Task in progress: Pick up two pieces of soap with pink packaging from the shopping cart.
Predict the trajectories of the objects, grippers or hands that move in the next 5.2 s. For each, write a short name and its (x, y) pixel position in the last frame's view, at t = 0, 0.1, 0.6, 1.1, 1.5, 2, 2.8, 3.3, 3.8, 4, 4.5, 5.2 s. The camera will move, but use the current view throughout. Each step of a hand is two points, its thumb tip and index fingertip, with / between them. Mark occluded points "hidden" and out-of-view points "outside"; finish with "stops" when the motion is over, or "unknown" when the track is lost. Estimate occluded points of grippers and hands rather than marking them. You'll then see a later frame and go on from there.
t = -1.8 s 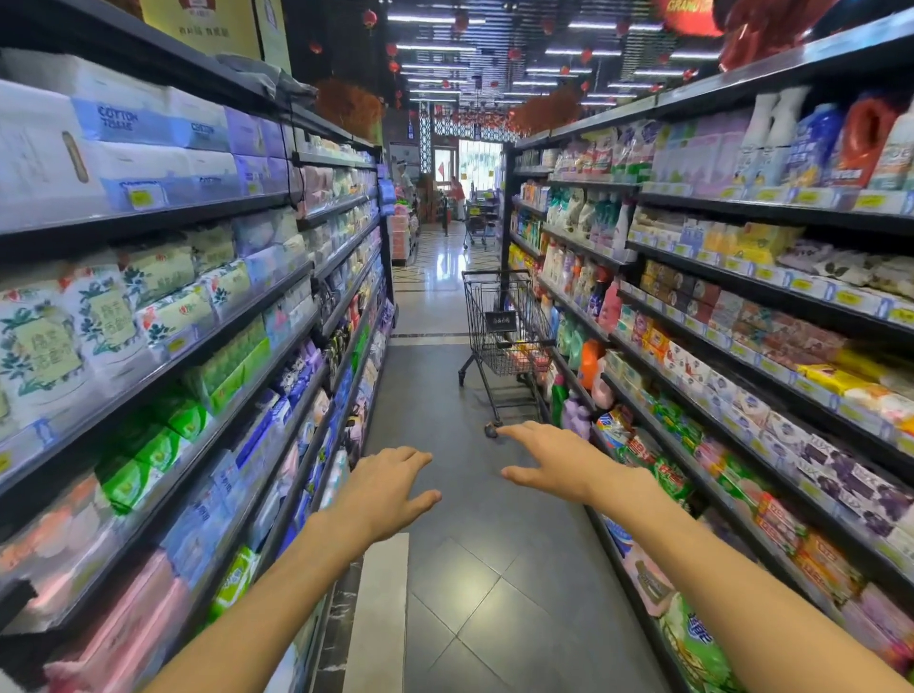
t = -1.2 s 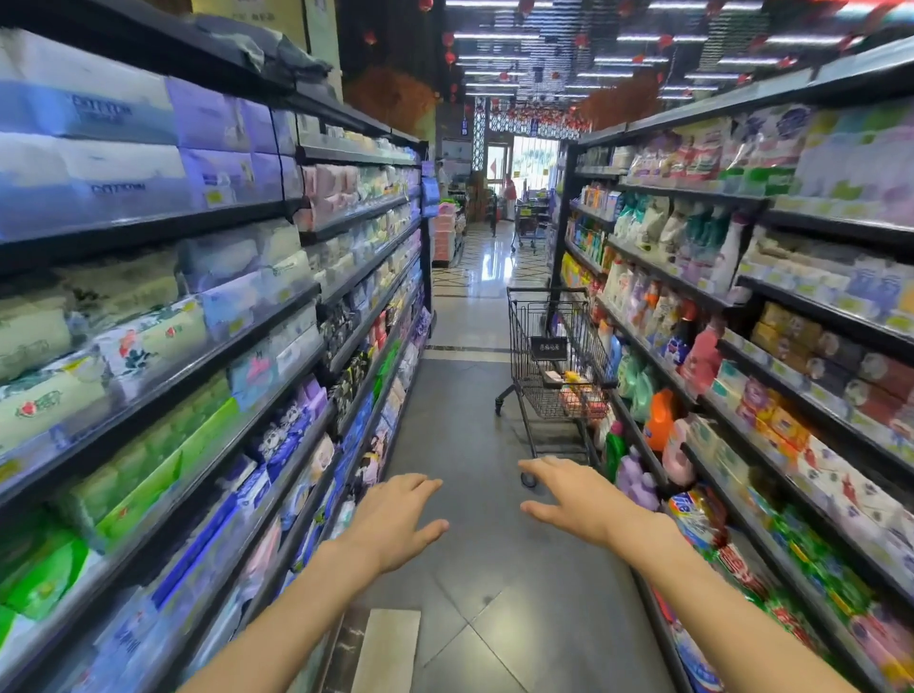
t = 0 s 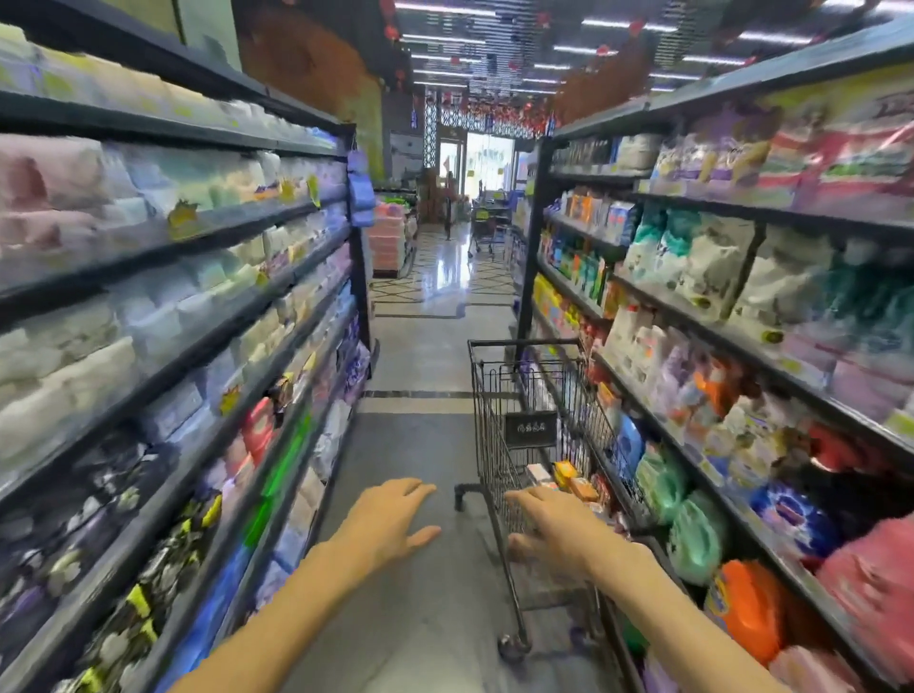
pink and white soap box: hidden hidden (563, 514) (563, 514) (563, 514) (563, 514) (563, 514) (565, 495) (559, 495) (558, 493) (553, 489) (599, 440)
pink soap box: hidden hidden (578, 539) (578, 539) (578, 539) (578, 539) (578, 539) (577, 539) (576, 543) (575, 544) (572, 533) (607, 463)
left hand: (443, 526)/(431, 486) (449, 483)/(435, 452) (463, 388)/(463, 369) (525, 349)/(534, 340) (570, 371)/(584, 365) (563, 454)/(580, 456) (558, 503)/(567, 502) (557, 487)/(566, 487) (556, 486)/(560, 486) (555, 485)/(558, 485) (550, 482)/(556, 482) (592, 430)/(599, 428)
right hand: (509, 531)/(507, 485) (506, 490)/(500, 453) (501, 395)/(503, 375) (545, 354)/(556, 344) (594, 374)/(611, 370) (587, 452)/(602, 471) (577, 508)/(588, 520) (579, 528)/(583, 545) (576, 538)/(580, 545) (580, 531)/(584, 553) (574, 527)/(583, 532) (597, 459)/(607, 459)

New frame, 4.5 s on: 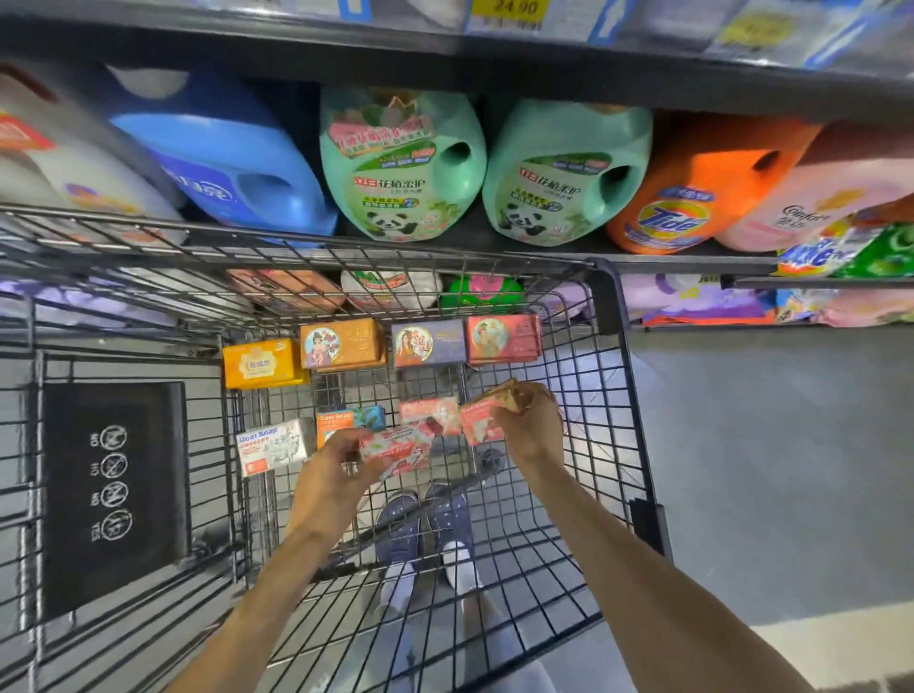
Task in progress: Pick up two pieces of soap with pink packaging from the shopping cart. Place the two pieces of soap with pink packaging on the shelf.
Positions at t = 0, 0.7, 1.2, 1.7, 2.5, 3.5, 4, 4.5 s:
pink and white soap box: (396, 449) (579, 409) hidden hidden hidden outside outside outside
pink soap box: (488, 416) (807, 459) hidden hidden hidden outside outside outside
left hand: (388, 459)/(375, 436) (526, 430)/(531, 387) unknown
right hand: (495, 417)/(505, 400) (859, 533)/(892, 492) unknown

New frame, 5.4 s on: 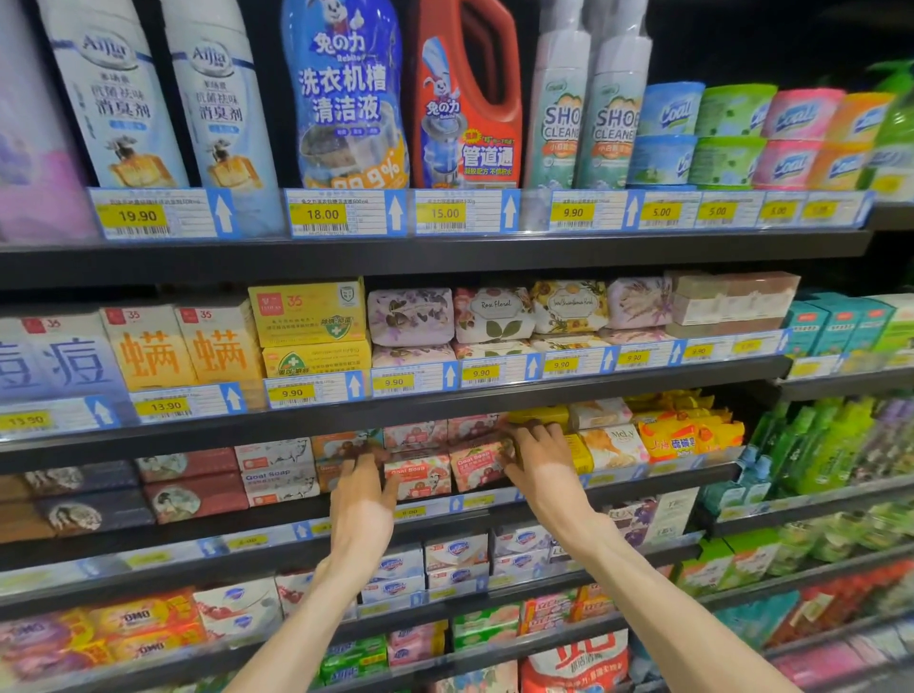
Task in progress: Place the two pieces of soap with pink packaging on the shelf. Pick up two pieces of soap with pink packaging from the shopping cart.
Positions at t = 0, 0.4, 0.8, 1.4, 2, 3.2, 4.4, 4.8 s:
left hand: (393, 474)/(381, 465) (394, 474)/(384, 464) (400, 477)/(380, 464) (237, 665)/(205, 623) unknown
right hand: (506, 464)/(514, 441) (506, 487)/(515, 460) (504, 475)/(513, 452) (322, 610)/(306, 563) unknown

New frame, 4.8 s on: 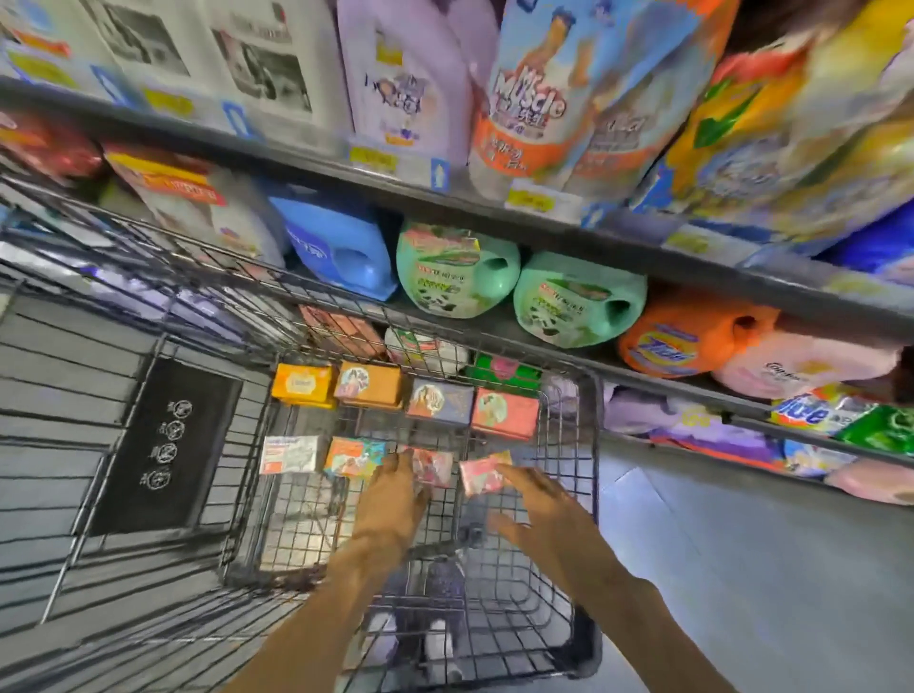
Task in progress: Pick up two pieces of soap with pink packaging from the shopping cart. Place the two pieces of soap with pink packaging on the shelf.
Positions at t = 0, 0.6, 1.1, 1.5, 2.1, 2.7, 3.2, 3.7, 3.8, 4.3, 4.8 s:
pink and white soap box: (427, 466) (427, 466) (428, 484) (407, 478) (410, 477) outside hidden hidden hidden hidden hidden
pink soap box: (486, 473) (486, 473) (483, 471) (482, 476) (497, 477) outside hidden hidden hidden hidden hidden
left hand: (429, 483)/(407, 446) (444, 490)/(401, 449) (417, 496)/(405, 474) (399, 494)/(388, 469) (387, 499)/(380, 464) outside unknown
right hand: (489, 511)/(493, 460) (481, 495)/(494, 466) (485, 467)/(518, 443) (481, 477)/(500, 453) (514, 491)/(517, 477) outside unknown

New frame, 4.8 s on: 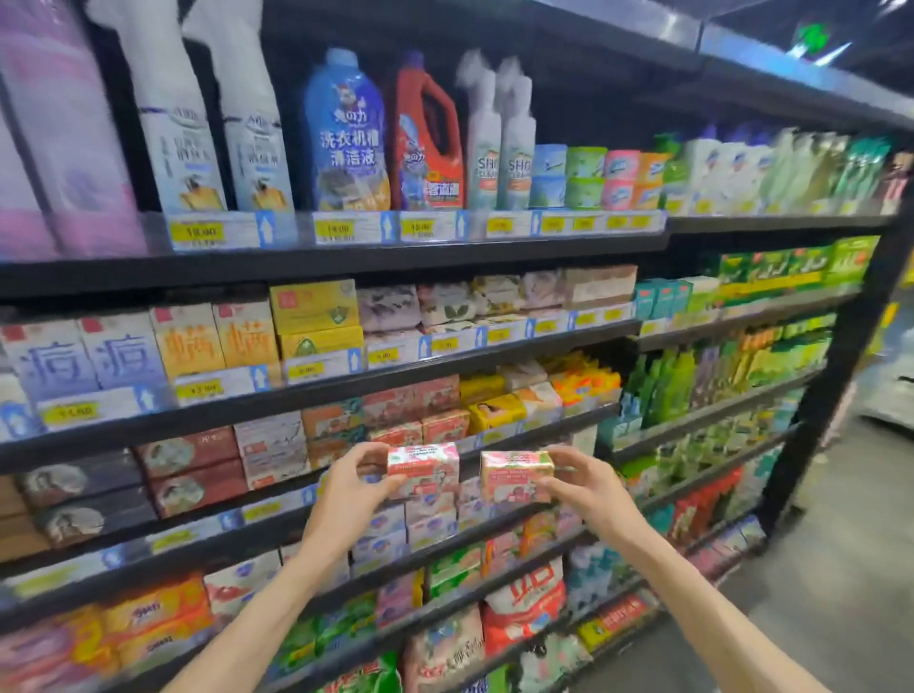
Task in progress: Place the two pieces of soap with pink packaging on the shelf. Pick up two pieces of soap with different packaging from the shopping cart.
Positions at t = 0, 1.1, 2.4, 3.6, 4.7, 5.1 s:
pink and white soap box: (423, 469) (396, 409) (396, 409) hidden hidden hidden
pink soap box: (516, 476) (470, 395) (445, 397) hidden hidden hidden
left hand: (408, 471)/(394, 448) (371, 420)/(365, 438) (380, 418)/(362, 424) unknown
right hand: (538, 479)/(542, 455) (480, 392)/(485, 380) (464, 393)/(480, 390) unknown

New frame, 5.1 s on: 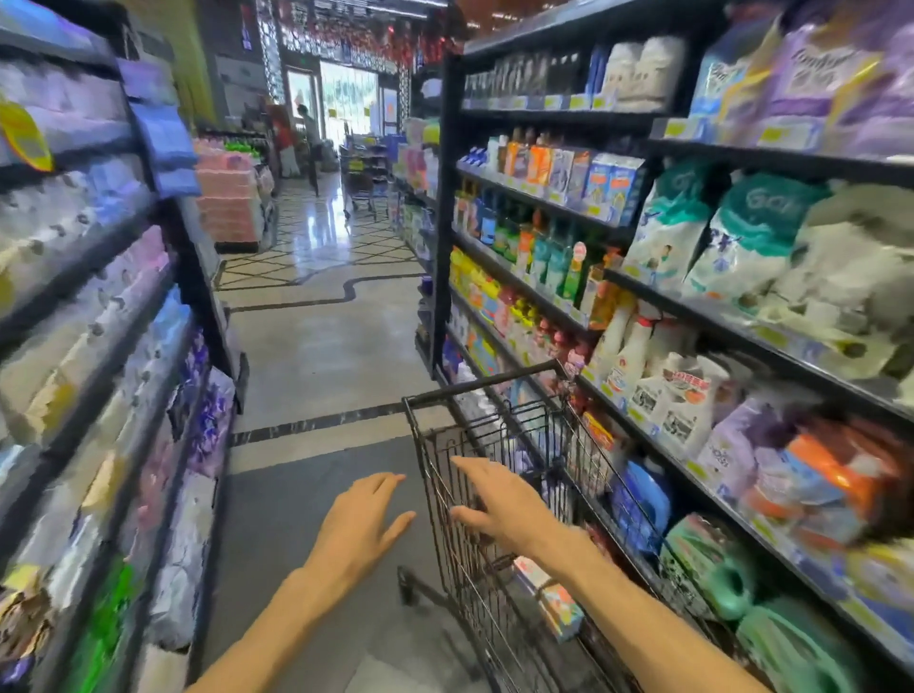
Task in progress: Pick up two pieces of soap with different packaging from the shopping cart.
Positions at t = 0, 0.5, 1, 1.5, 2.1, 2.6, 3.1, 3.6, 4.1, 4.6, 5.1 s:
white Goat Soap box: (531, 573) (531, 573) (531, 573) (531, 573) (531, 573) (531, 565) (522, 565) (537, 558) (627, 534) (858, 678) hidden
orange and teal soap box: (560, 609) (560, 609) (560, 609) (560, 609) (560, 609) (560, 609) (563, 608) (565, 603) (664, 599) outside hidden
left hand: (414, 511)/(404, 474) (525, 436)/(528, 416) (566, 470)/(571, 460) (530, 547)/(533, 535) (527, 574)/(533, 557) (528, 556)/(531, 547) (518, 556)/(520, 548) (529, 550)/(536, 542) (612, 519)/(620, 510) (813, 628)/(860, 629) unknown
right hand: (452, 508)/(454, 452) (559, 440)/(579, 410) (603, 483)/(626, 473) (575, 548)/(593, 548) (561, 576)/(578, 583) (575, 583)/(578, 593) (558, 592)/(569, 616) (572, 603)/(584, 607) (661, 609)/(682, 608) outside unknown

